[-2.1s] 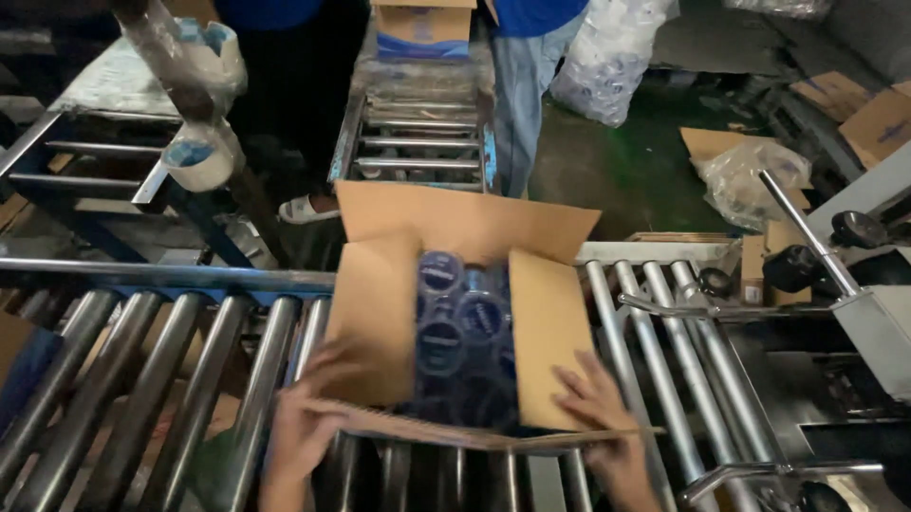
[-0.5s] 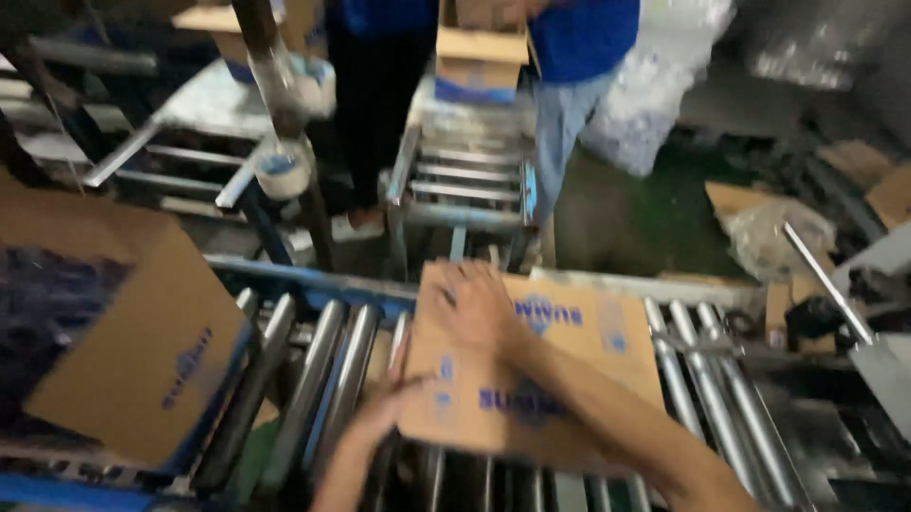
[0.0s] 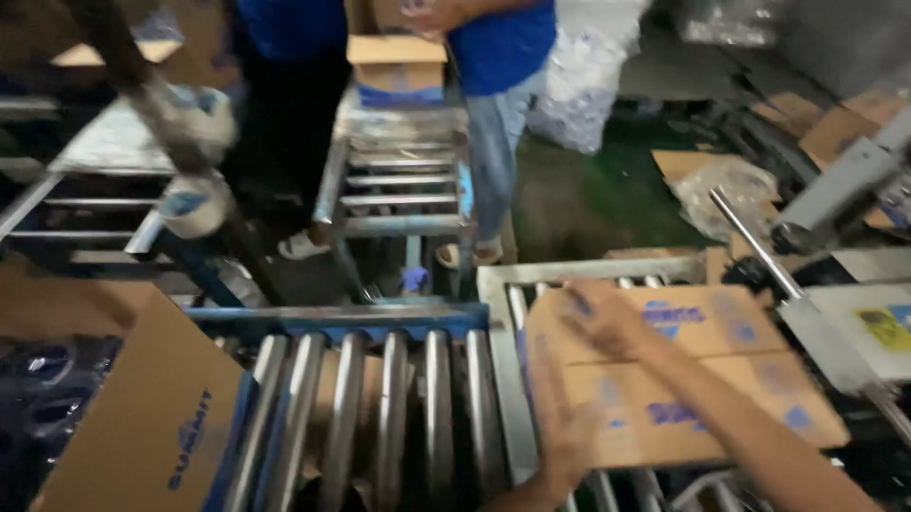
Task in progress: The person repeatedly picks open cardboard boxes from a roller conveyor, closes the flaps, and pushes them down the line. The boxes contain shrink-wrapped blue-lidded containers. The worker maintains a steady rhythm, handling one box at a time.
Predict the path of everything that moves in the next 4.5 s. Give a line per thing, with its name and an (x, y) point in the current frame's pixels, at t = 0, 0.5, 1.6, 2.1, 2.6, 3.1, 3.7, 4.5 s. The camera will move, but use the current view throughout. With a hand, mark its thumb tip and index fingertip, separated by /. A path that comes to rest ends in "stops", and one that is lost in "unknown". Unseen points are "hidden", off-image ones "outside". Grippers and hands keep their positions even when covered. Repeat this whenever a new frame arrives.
Summit cardboard box: (676, 373) (805, 432) (805, 432) hidden hidden hidden hidden hidden
Summit cardboard box: (107, 398) (107, 398) (57, 447) (232, 435) (460, 376) (490, 352) (513, 370) (728, 376)
left hand: (578, 413)/(544, 370) (583, 461)/(589, 449) outside outside (329, 458)/(332, 448) (400, 398)/(381, 345) (407, 405)/(381, 347) (680, 420)/(652, 367)
right hand: (563, 310)/(560, 285) (612, 411)/(598, 383) outside outside (604, 467)/(598, 449) (498, 268)/(509, 232) (390, 319)/(407, 296) (620, 331)/(624, 302)

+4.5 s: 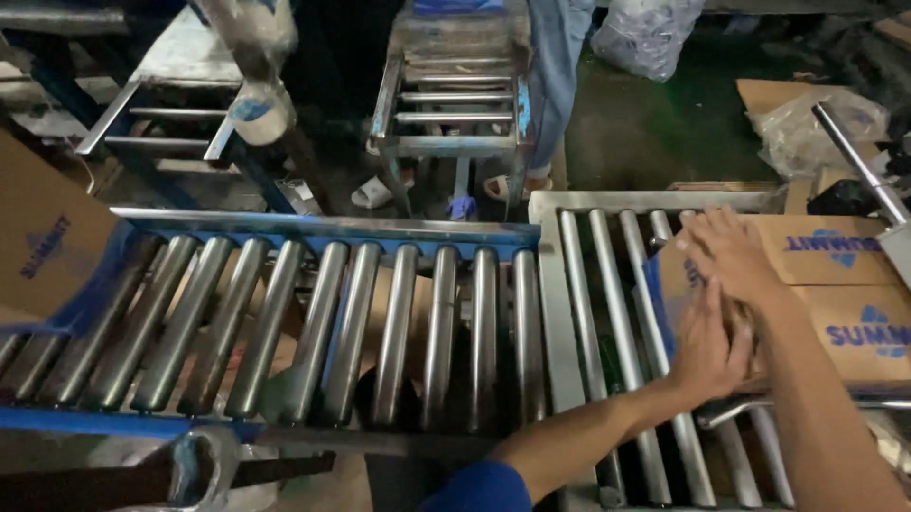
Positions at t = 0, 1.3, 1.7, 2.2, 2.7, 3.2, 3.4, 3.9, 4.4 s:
Summit cardboard box: (797, 302) (890, 328) hidden hidden hidden hidden hidden hidden hidden
Summit cardboard box: (46, 242) (46, 242) (46, 242) (46, 242) (46, 242) (46, 242) (46, 242) (46, 242) (376, 246)
left hand: (742, 330)/(718, 278) (298, 399)/(301, 382) (297, 392)/(299, 385) (298, 393)/(301, 386) (300, 393)/(302, 387) (298, 402)/(305, 392) (301, 401)/(307, 390) (303, 394)/(311, 385) (312, 368)/(303, 343)
right hand: (682, 251)/(689, 223) (705, 359)/(702, 351) (710, 368)/(703, 358) (716, 372)/(709, 361) (716, 373)/(709, 363) (719, 370)/(713, 355) (711, 372)/(703, 356) (415, 325)/(404, 279) (467, 341)/(468, 311)

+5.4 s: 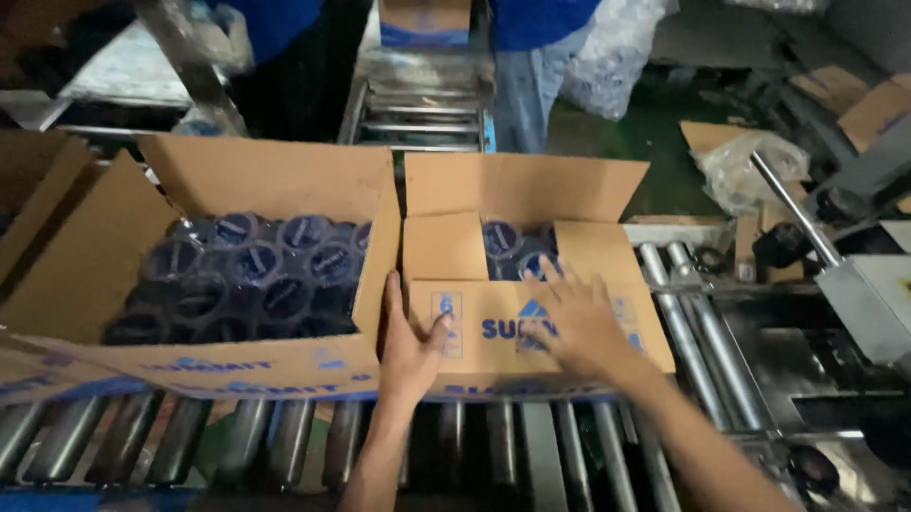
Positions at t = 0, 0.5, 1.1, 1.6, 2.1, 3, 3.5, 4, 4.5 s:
Summit cardboard box: (527, 284) (524, 315) (582, 351) (752, 335) (775, 357) hidden hidden hidden hidden
Summit cardboard box: (228, 270) (228, 270) (228, 270) (228, 270) (194, 295) (571, 316) (766, 325) (839, 354) (839, 354)
Summit cardboard box: (28, 242) (28, 242) (28, 242) (28, 242) (28, 242) (28, 242) (28, 242) (28, 242) (71, 301)
left hand: (449, 319)/(394, 273) (448, 325)/(397, 284) (482, 374)/(451, 321) (723, 395)/(713, 350) (419, 474)/(439, 467) (453, 326)/(434, 298) (630, 354)/(606, 333) (132, 268)/(54, 238) (202, 353)/(180, 374)
right hand: (524, 334)/(527, 283) (480, 237)/(495, 236) (502, 264)/(516, 245) (645, 227)/(650, 229) (337, 413)/(321, 376) (556, 329)/(569, 286) (616, 345)/(602, 320) (703, 391)/(699, 381) (712, 407)/(707, 396)

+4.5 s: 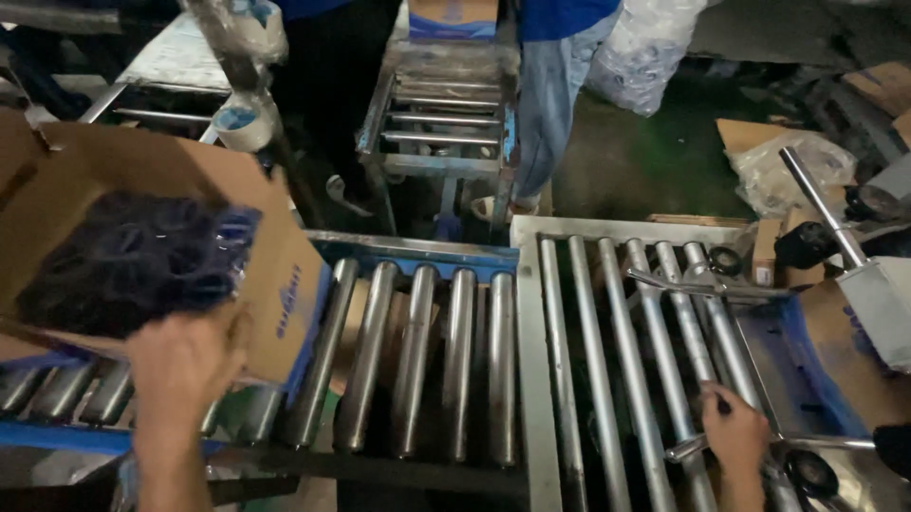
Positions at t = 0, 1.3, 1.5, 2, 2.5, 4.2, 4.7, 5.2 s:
Summit cardboard box: (157, 263) (443, 276) (435, 302) (497, 309) (732, 328) hidden hidden hidden
Summit cardboard box: hidden (86, 252) (86, 252) (86, 252) (86, 252) (382, 279) (511, 292) (483, 272)
left hand: (251, 315)/(232, 332) (399, 296)/(364, 261) (383, 297)/(356, 267) (430, 325)/(398, 281) (686, 356)/(636, 306) (509, 409)/(518, 420) (362, 387)/(350, 347) (387, 359)/(397, 344)
right hand: (712, 397)/(708, 387) (478, 180)/(486, 139) (408, 206)/(417, 205) (420, 242)/(432, 228) (657, 254)/(654, 250) (660, 385)/(664, 376) (611, 433)/(648, 386) (606, 412)/(577, 376)

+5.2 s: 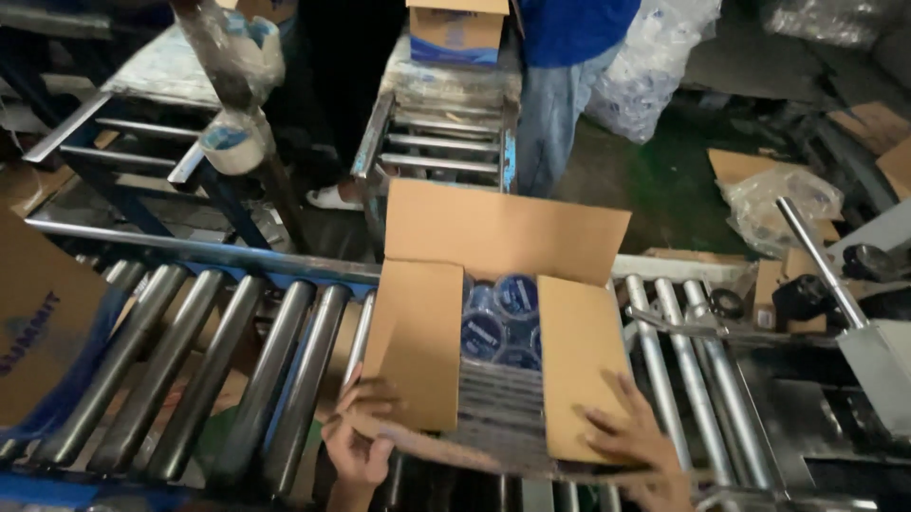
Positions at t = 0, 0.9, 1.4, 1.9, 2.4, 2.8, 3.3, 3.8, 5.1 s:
Summit cardboard box: (498, 341) (489, 337) (479, 348) (474, 369) (551, 389) (725, 395) (735, 393) (734, 359) (724, 367)
left hand: (385, 428)/(395, 405) (389, 382)/(375, 325) (387, 384)/(375, 321) (390, 382)/(371, 319) (447, 406)/(422, 345) (654, 409)/(626, 361) (672, 460)/(632, 351) (663, 418)/(622, 370) (660, 297)/(651, 298)
right hand: (622, 481)/(588, 433) (475, 338)/(465, 338) (490, 244)/(506, 229) (427, 325)/(411, 281) (447, 294)/(455, 280) (631, 294)/(625, 281) (650, 285)/(646, 284) (641, 272)/(640, 281) (733, 408)/(738, 394)

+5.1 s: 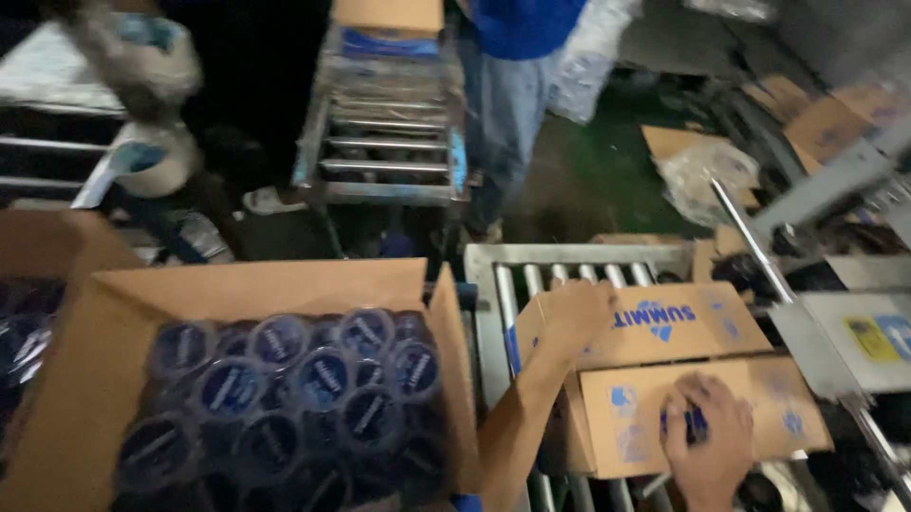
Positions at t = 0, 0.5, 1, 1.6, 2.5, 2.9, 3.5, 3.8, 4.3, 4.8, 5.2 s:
Summit cardboard box: (669, 377) (704, 368) (756, 396) (756, 396) hidden hidden hidden hidden hidden hidden hidden
Summit cardboard box: (270, 398) (270, 398) (270, 398) (317, 404) (558, 371) (735, 376) (727, 429) (727, 429) hidden hidden hidden
Summit cardboard box: (36, 306) (36, 306) (36, 306) (36, 306) (36, 306) (36, 306) (64, 392) (50, 432) (300, 357) (346, 350) (394, 336)
left hand: (609, 299)/(600, 300) (607, 290)/(610, 285) (578, 446)/(562, 426) outside (467, 395)/(444, 362) (589, 415)/(577, 353) outside/(235, 498) outside/(187, 510) (103, 422)/(134, 399) (225, 474)/(225, 466) (285, 406)/(281, 352)
right hand: (679, 402)/(683, 388) (697, 438)/(706, 416) (561, 481)/(550, 447) outside/(438, 506) (580, 389)/(576, 342) (626, 369)/(620, 343) (327, 474)/(299, 415) outside/(242, 484) (433, 467)/(412, 418) (501, 475)/(481, 430) (531, 398)/(586, 350)

